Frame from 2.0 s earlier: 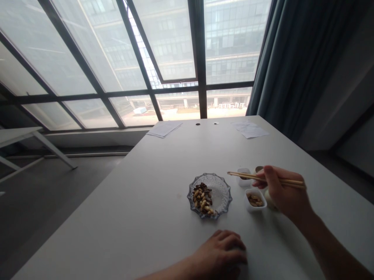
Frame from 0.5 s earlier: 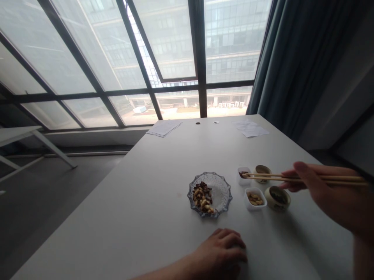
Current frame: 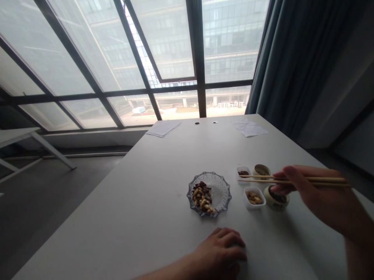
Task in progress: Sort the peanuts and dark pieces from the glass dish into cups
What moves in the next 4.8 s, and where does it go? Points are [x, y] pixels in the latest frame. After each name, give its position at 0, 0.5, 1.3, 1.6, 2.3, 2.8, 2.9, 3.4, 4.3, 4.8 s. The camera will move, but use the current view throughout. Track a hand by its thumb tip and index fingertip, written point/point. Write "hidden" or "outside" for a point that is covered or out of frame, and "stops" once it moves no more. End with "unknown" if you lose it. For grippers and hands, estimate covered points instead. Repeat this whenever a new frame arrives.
pair of wooden chopsticks: [292, 180] [223, 198] [295, 183] [306, 186] [247, 194] [229, 204] [235, 200] [302, 189] [229, 200] [227, 202]
pale peanut: hidden hidden [239, 177] [255, 189] hidden hidden hidden hidden hidden hidden
pale peanut: hidden hidden hidden hidden hidden [203, 203] [205, 197] [256, 190] hidden hidden
right hand: [278, 167]/[271, 177] [219, 201]/[217, 208] [280, 171]/[276, 181] [288, 173]/[288, 185] [240, 190]/[241, 205] [221, 201]/[226, 216] [228, 194]/[232, 211] [286, 177]/[286, 189] [221, 200]/[224, 209] [219, 205]/[221, 211]

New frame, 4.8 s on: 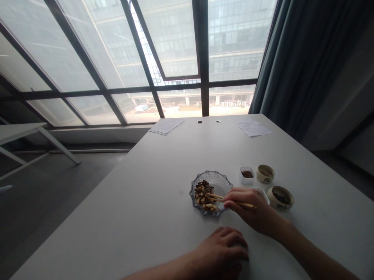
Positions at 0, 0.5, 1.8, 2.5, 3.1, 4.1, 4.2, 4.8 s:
pair of wooden chopsticks: [230, 201] hidden [230, 198] [242, 189] [324, 162] [236, 198] [237, 198] [238, 195]
small brown peanut: hidden hidden [204, 193] [208, 182] hidden hidden hidden hidden

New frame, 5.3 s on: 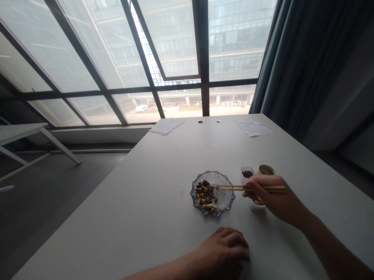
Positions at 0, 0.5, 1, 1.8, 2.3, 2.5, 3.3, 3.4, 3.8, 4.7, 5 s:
pair of wooden chopsticks: [251, 188] [310, 164] [236, 188] [231, 191] [303, 166] [307, 163] [228, 191] [229, 192] [231, 194] [274, 175] [230, 196]
small brown peanut: hidden hidden hidden [205, 191] [259, 162] hidden hidden hidden hidden hidden hidden
right hand: [245, 181]/[246, 193] [299, 151]/[298, 159] [233, 182]/[232, 193] [228, 182]/[226, 193] [290, 154]/[288, 164] [295, 151]/[295, 162] [225, 188]/[224, 198] [225, 188]/[224, 198] [225, 188]/[222, 199] [268, 166]/[262, 174] [227, 193]/[224, 202]

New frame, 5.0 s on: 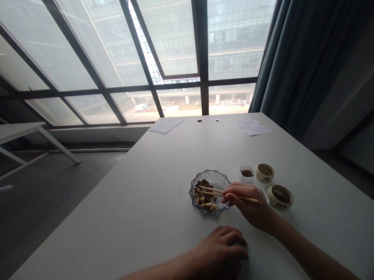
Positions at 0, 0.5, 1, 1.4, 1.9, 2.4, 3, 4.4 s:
pair of wooden chopsticks: [228, 195] [228, 193] [287, 168] [322, 162] [241, 183] [227, 193] [226, 194] [231, 193]
small brown peanut: hidden [197, 191] [231, 157] hidden hidden hidden hidden hidden
right hand: [226, 192]/[223, 201] [224, 187]/[221, 199] [279, 157]/[273, 162] [313, 148]/[309, 157] [239, 176]/[234, 186] [222, 187]/[220, 197] [221, 189]/[220, 200] [223, 187]/[222, 198]

